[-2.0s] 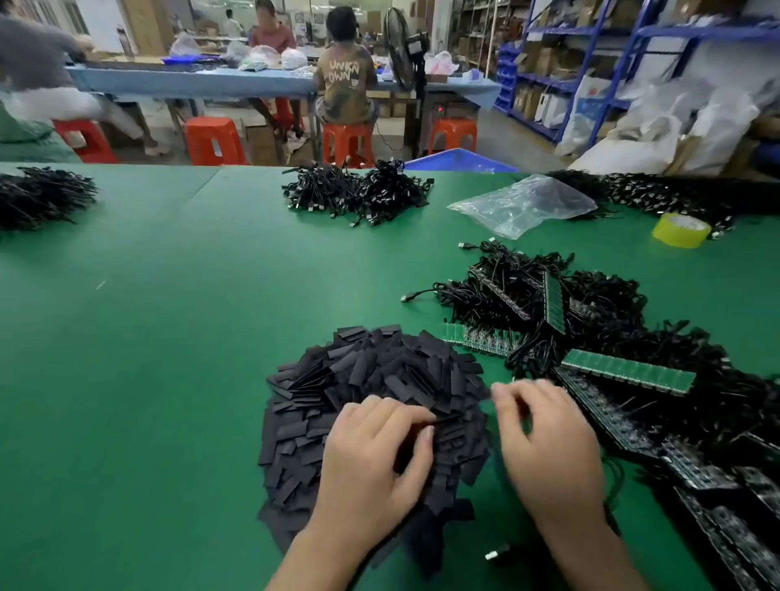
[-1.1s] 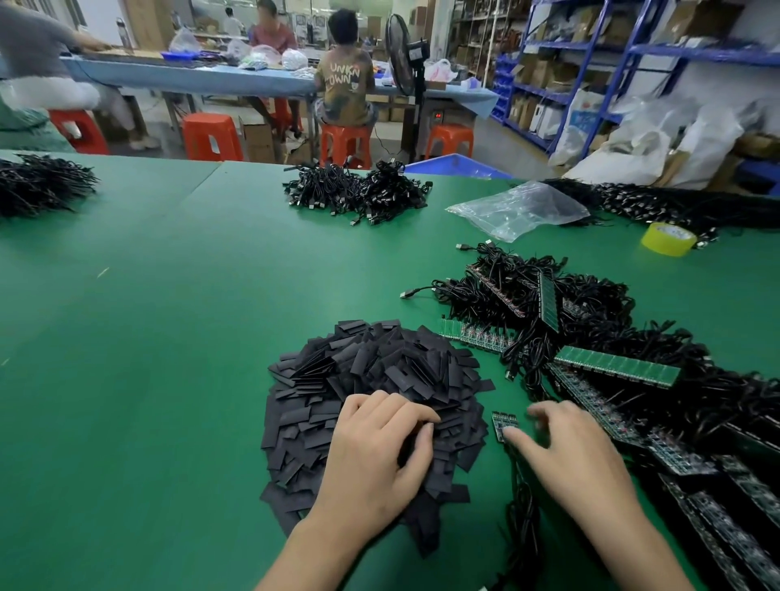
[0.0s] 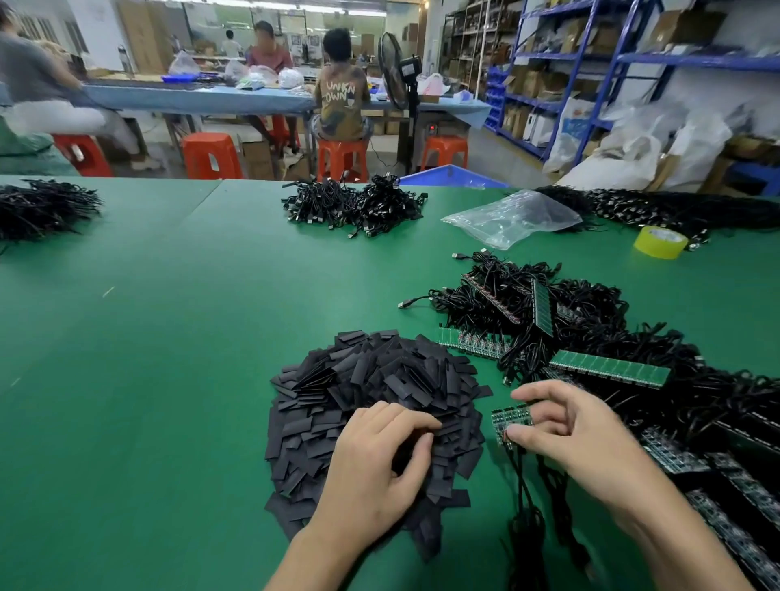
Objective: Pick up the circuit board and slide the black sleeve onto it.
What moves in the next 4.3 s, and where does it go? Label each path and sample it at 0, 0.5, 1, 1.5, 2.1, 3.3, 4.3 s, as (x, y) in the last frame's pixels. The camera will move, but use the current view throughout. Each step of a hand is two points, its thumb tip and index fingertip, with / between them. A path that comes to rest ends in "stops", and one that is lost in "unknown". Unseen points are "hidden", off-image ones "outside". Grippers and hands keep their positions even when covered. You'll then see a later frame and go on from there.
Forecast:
small green circuit board with USB cable: (524, 418) (437, 393) (429, 399) (429, 408) (463, 421) (439, 394) (424, 413)
small green circuit board with USB cable: (498, 424) (415, 399) (406, 404) (406, 416) (388, 407) hidden hidden
small green circuit board with USB cable: (511, 420) (424, 398) (416, 403) (415, 415) (396, 412) hidden hidden
black sleeve: hidden hidden hidden hidden hidden (401, 394) (398, 432)
left hand: (429, 431)/(437, 425) (409, 395)/(419, 394) (407, 412)/(408, 405) (407, 421)/(413, 413) (390, 411)/(395, 408) (406, 396)/(407, 387) (408, 438)/(407, 415)
right hand: (501, 432)/(507, 402) (424, 406)/(428, 399) (414, 405)/(414, 403) (414, 418)/(412, 416) (457, 426)/(459, 413) (443, 395)/(450, 421) (412, 434)/(421, 448)

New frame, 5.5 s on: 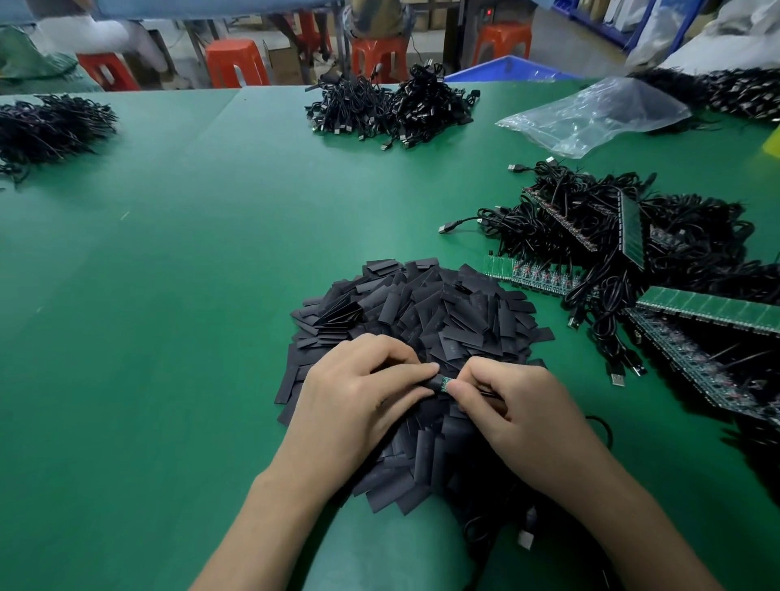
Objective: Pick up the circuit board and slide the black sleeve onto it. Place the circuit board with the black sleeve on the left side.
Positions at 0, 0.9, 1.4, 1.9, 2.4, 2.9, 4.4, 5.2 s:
small green circuit board with USB cable: (446, 384) (455, 387) (454, 382) (455, 383) (452, 385) (454, 376) (424, 247) (424, 247)
small green circuit board with USB cable: hidden hidden hidden hidden hidden hidden (535, 383) (554, 387)
small green circuit board with USB cable: hidden hidden hidden hidden hidden hidden (547, 384) (567, 387)
black sleeve: (430, 381) (434, 385) (433, 379) (436, 382) (435, 384) (437, 358) (443, 248) (443, 248)
left hand: (429, 381)/(430, 362) (434, 387)/(436, 370) (437, 383)/(436, 363) (437, 386)/(436, 366) (436, 387)/(439, 367) (434, 369)/(422, 329) (460, 296)/(460, 286) (557, 394)/(547, 388)
right hand: (453, 384)/(471, 406) (457, 384)/(461, 401) (457, 380)/(456, 389) (456, 380)/(461, 398) (455, 381)/(458, 401) (463, 370)/(461, 393) (543, 314)/(547, 320) (547, 308)/(558, 318)

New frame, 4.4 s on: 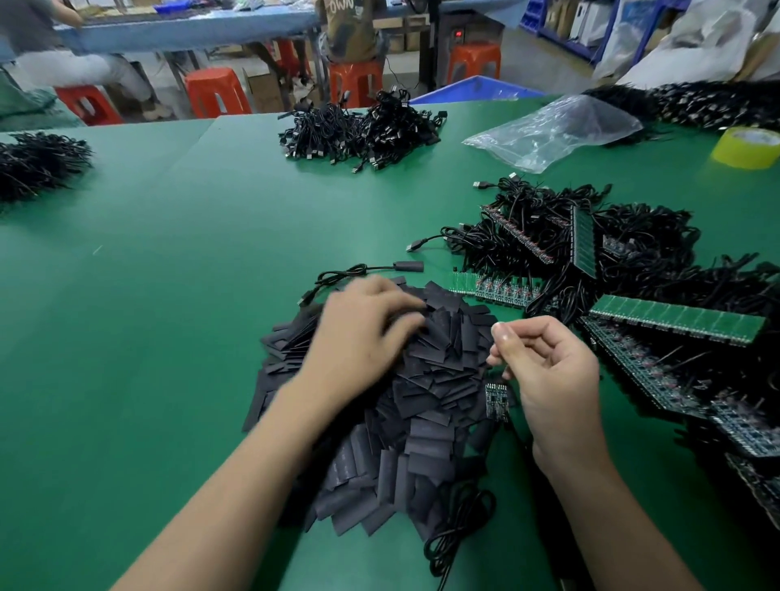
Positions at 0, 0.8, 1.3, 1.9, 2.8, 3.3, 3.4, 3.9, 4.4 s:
small green circuit board with USB cable: (491, 396) (508, 399) (430, 391) (411, 399) (416, 387) (467, 332) (475, 329) (430, 351) (418, 360)
small green circuit board with USB cable: (502, 396) (520, 399) (442, 391) (420, 403) (437, 399) (437, 399) (437, 399) hidden hidden
left hand: (419, 315)/(421, 304) (511, 406)/(501, 400) (424, 386)/(427, 377) (412, 400)/(419, 398) (421, 399)/(414, 394) (400, 377)/(401, 352) (415, 384)/(415, 363) (393, 381)/(399, 370) (399, 387)/(394, 367)
right hand: (495, 329)/(499, 335) (496, 323)/(505, 333) (439, 361)/(442, 398) (417, 381)/(424, 415) (448, 375)/(468, 359) (467, 354)/(460, 386) (481, 336)/(472, 375) (415, 380)/(427, 386) (413, 381)/(418, 398)

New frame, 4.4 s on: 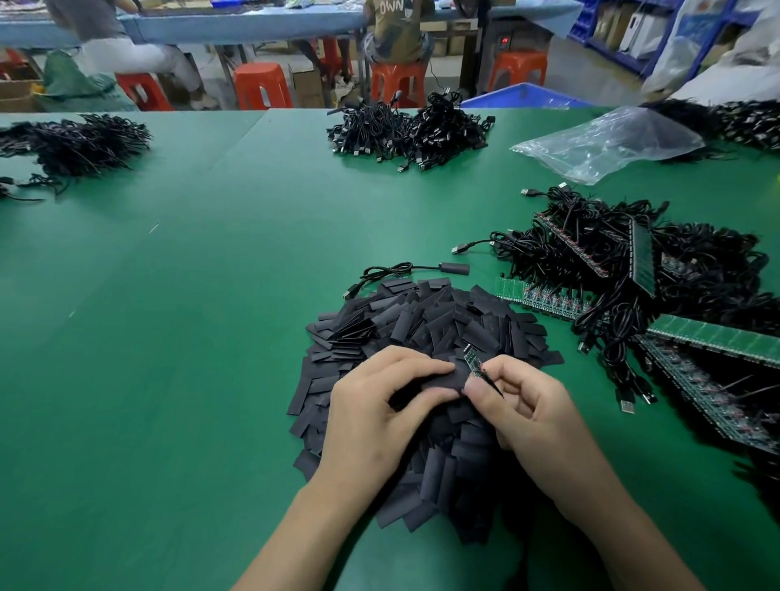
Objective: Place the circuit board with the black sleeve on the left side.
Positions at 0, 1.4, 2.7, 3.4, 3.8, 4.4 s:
small green circuit board with USB cable: (473, 361) (465, 403) (465, 401) (469, 399) (467, 401) (470, 389)
black sleeve: (446, 379) (441, 401) (445, 400) (450, 398) (449, 399) (451, 370)
left hand: (451, 386)/(447, 365) (441, 403)/(444, 385) (451, 399)/(448, 384) (447, 397)/(447, 380) (451, 400)/(451, 383) (458, 393)/(439, 341)
right hand: (470, 381)/(469, 399) (472, 397)/(500, 431) (465, 401)/(467, 424) (470, 397)/(474, 418) (471, 398)/(472, 419) (472, 386)/(474, 412)

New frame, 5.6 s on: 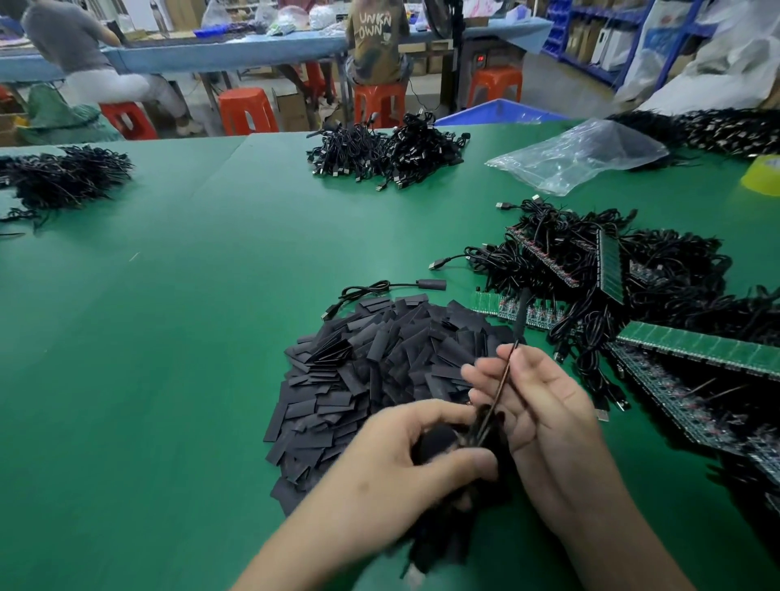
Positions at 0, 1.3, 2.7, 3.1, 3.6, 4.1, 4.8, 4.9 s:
small green circuit board with USB cable: (517, 339) (423, 271) stops
small green circuit board with USB cable: hidden (489, 423) (477, 377) (446, 390) (457, 386) (449, 405) (445, 427) (443, 429)
black sleeve: (523, 311) (439, 274) stops
black sleeve: hidden hidden (400, 402) (441, 416) (439, 416) (423, 405) (425, 422) (423, 422)
left hand: (489, 452)/(494, 432) (498, 415)/(509, 397) (410, 413)/(401, 393) (437, 413)/(438, 404) (450, 431)/(444, 397) (421, 410)/(419, 391) (421, 422)/(425, 403) (419, 420)/(425, 403)
right hand: (518, 359)/(496, 354) (579, 338)/(546, 351) (485, 385)/(494, 424) (450, 402)/(457, 445) (456, 400)/(476, 442) (457, 408)/(487, 450) (447, 427)/(490, 461) (447, 428)/(490, 462)

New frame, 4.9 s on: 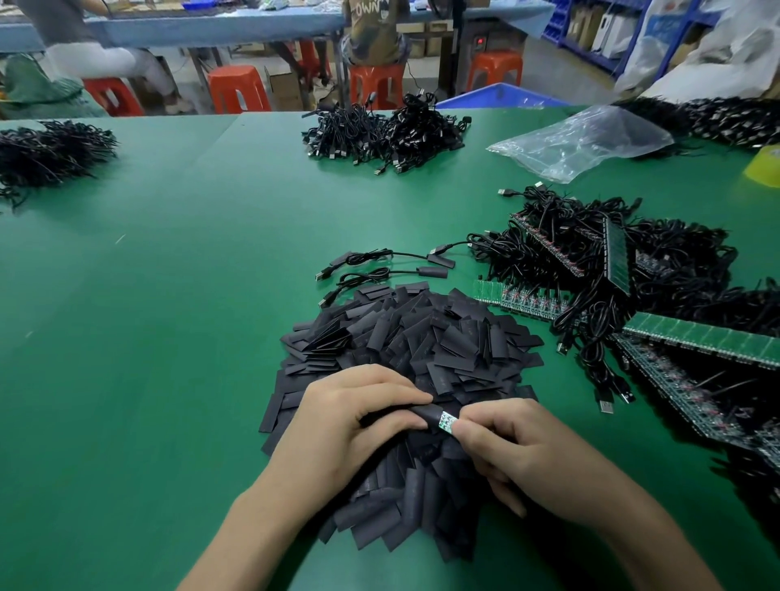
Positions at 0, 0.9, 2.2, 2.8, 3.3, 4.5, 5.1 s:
small green circuit board with USB cable: (447, 422) (450, 430) (458, 425) (453, 416) (454, 398) (445, 418) (445, 425)
black sleeve: (427, 414) (431, 426) (436, 423) (430, 413) (429, 382) (426, 416) (430, 424)
left hand: (422, 413)/(428, 395) (429, 429)/(435, 408) (438, 422)/(437, 405) (433, 413)/(432, 390) (423, 396)/(411, 368) (435, 418)/(436, 396) (440, 421)/(441, 402)
right hand: (451, 421)/(496, 457) (456, 427)/(496, 462) (459, 427)/(487, 457) (460, 411)/(461, 444) (459, 401)/(459, 433) (450, 417)/(458, 448) (449, 420)/(457, 451)

